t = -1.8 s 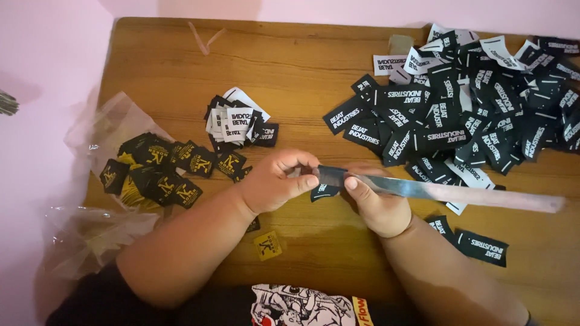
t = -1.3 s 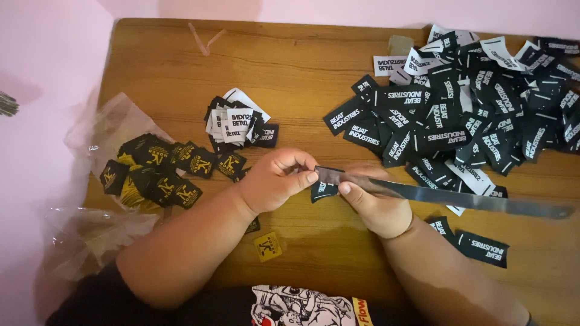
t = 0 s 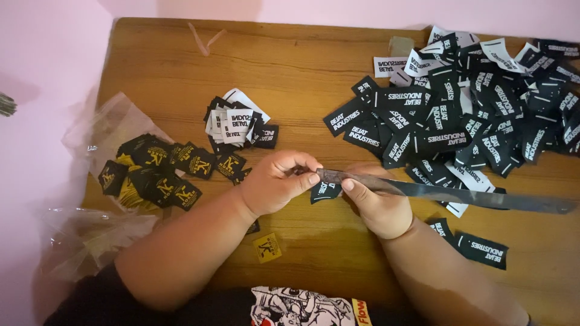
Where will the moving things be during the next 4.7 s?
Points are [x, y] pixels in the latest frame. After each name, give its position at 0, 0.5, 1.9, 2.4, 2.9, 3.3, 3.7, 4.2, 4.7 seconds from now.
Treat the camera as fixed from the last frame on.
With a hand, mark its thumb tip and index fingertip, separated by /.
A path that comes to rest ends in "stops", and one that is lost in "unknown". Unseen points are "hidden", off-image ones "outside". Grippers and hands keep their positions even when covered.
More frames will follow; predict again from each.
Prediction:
steel ruler: [448, 195] [449, 197] [433, 196] [441, 192] [435, 184] [438, 186] [433, 184] [431, 181] [429, 180]
black Bejat Industries label: [327, 185] [327, 186] [331, 178] [335, 175] [330, 178] [331, 178] [327, 175] stops
left hand: [316, 180]/[317, 170] [316, 178]/[315, 170] [318, 184]/[304, 174] [315, 178]/[310, 165] [315, 174]/[312, 161] [312, 169]/[310, 160] [311, 162]/[308, 154] stops
right hand: [338, 191]/[340, 183] [335, 192]/[337, 186] [341, 181]/[331, 171] [345, 177]/[330, 178] [350, 177]/[344, 168] [347, 176]/[340, 173] [341, 177]/[341, 172] [352, 179]/[362, 161] [351, 177]/[359, 162]

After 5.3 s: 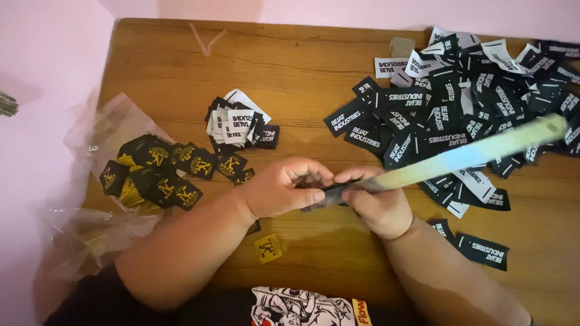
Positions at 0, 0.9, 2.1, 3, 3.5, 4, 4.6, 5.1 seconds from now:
steel ruler: [449, 161] [438, 191] [449, 196] [448, 193] [450, 194] [449, 194] [438, 232] [460, 220]
black Bejat Industries label: [328, 197] [327, 189] [329, 189] [328, 185] [328, 187] [326, 186] [373, 97] [373, 97]
small stack of black and white labels: [234, 123] [234, 123] [234, 123] [234, 123] [234, 123] [234, 123] [234, 123] [234, 111]
left hand: [327, 198]/[331, 184] [318, 181]/[320, 167] [318, 181]/[319, 175] [316, 182]/[316, 168] [315, 181]/[316, 166] [315, 179]/[315, 167] [299, 164]/[306, 151] [263, 122]/[262, 118]
right hand: [340, 198]/[336, 181] [339, 188]/[339, 169] [329, 174]/[325, 177] [334, 179]/[329, 177] [341, 176]/[333, 175] [340, 183]/[335, 170] [397, 170]/[381, 144] [363, 170]/[345, 160]

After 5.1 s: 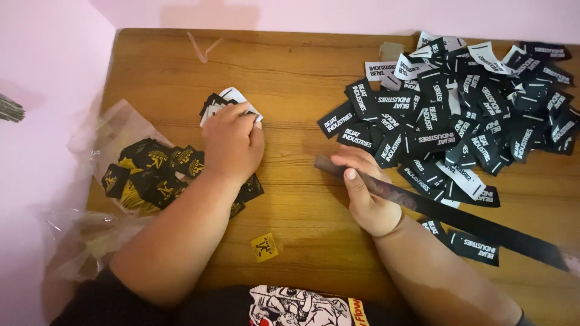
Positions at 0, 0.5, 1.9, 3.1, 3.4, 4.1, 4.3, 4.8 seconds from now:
steel ruler: [444, 214] [449, 202] [447, 194] [445, 193] [442, 204] [414, 171] [410, 171] [399, 161]
black Bejat Industries label: [258, 134] [258, 134] [258, 134] [301, 153] [280, 139] [307, 153] [315, 156] [316, 185]
small stack of black and white labels: [228, 113] [228, 113] [228, 113] [247, 123] [221, 117] stops
left hand: [257, 124]/[257, 120] [258, 133]/[257, 122] [240, 112]/[238, 115] [296, 158]/[296, 159] [279, 144]/[279, 142] [293, 157]/[298, 157] [301, 165]/[306, 167] [298, 201]/[301, 200]
right hand: [351, 168]/[334, 158] [355, 164]/[339, 157] [353, 164]/[339, 160] [345, 165]/[336, 163] [341, 175]/[344, 162] [335, 192]/[344, 172] [336, 187]/[345, 172] [325, 193]/[331, 185]

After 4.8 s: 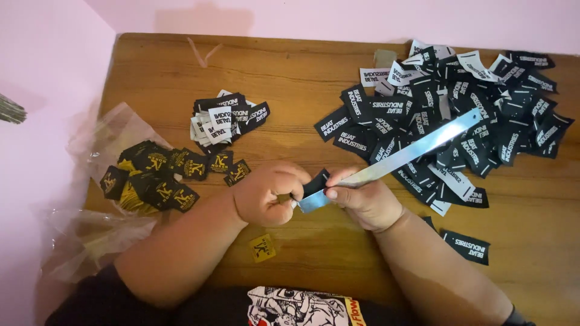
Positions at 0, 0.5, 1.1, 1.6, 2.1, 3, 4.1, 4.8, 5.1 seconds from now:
steel ruler: [393, 161] [416, 169] [417, 171] [412, 176] [412, 176] [405, 178] stops
black Bejat Industries label: [314, 185] [324, 177] [324, 173] [318, 172] [320, 178] [316, 171] stops
left hand: [296, 201]/[299, 200] [307, 183]/[302, 172] [306, 180]/[306, 172] [299, 175]/[302, 168] [300, 173]/[301, 168] [292, 162]/[294, 154] [293, 162]/[298, 150] [292, 163]/[297, 146] [291, 163]/[297, 154]
right hand: [322, 193]/[328, 185] [330, 180]/[337, 151] [330, 177]/[339, 164] [335, 174]/[336, 164] [332, 177]/[341, 165] [333, 171]/[332, 164] [342, 174]/[349, 158] stops

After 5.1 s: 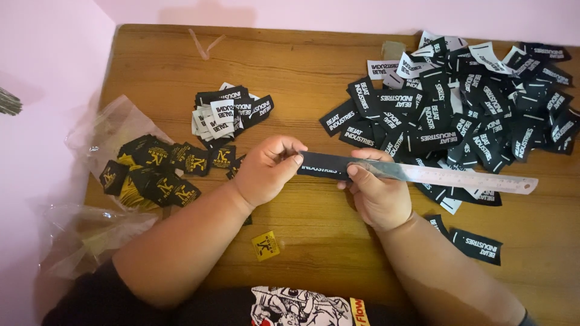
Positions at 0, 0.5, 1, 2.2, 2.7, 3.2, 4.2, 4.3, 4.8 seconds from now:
steel ruler: [416, 173] [419, 175] [418, 175] [416, 173] [421, 176] [422, 180] [437, 194] [435, 191] [440, 191]
black Bejat Industries label: [323, 168] [322, 168] [322, 172] [319, 201] [304, 177] [312, 162] [321, 186] stops
left hand: [298, 159]/[304, 150] [296, 162]/[299, 154] [302, 168]/[309, 156] [318, 201]/[318, 155] [309, 180]/[309, 161] [307, 172]/[312, 161] [316, 179]/[321, 170] [317, 179]/[320, 169] [311, 170]/[313, 163]
right hand: [348, 171]/[356, 154] [343, 168]/[348, 155] [340, 173]/[345, 159] [352, 173]/[353, 164] [356, 177]/[357, 168] [353, 175]/[356, 166] [331, 177]/[330, 165] [332, 176]/[330, 166] [329, 177]/[331, 175]

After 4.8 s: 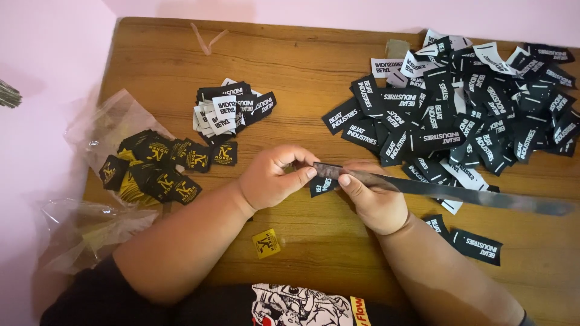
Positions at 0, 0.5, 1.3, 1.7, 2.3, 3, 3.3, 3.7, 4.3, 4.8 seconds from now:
steel ruler: [443, 191] [438, 189] [441, 191] [443, 190] [419, 188] [443, 183] [433, 180] [433, 179] [425, 178] [428, 175]
black Bejat Industries label: [324, 181] [323, 181] [322, 182] [323, 184] [327, 182] [328, 171] [331, 172] [331, 165] stops
left hand: [314, 168]/[317, 161] [315, 168]/[318, 161] [315, 167]/[317, 161] [314, 175]/[319, 165] [312, 173]/[311, 166] [319, 176]/[318, 172] [316, 166]/[315, 178] [310, 164]/[313, 156] [310, 160]/[308, 157] [310, 161]/[308, 157]
right hand: [332, 176]/[333, 173] [343, 174]/[337, 176] [338, 176]/[336, 184] [340, 179]/[337, 183] [328, 181]/[323, 173] [336, 179]/[348, 171] [345, 174]/[350, 170] [348, 171]/[349, 170] [349, 172]/[358, 163] [349, 171]/[353, 163]

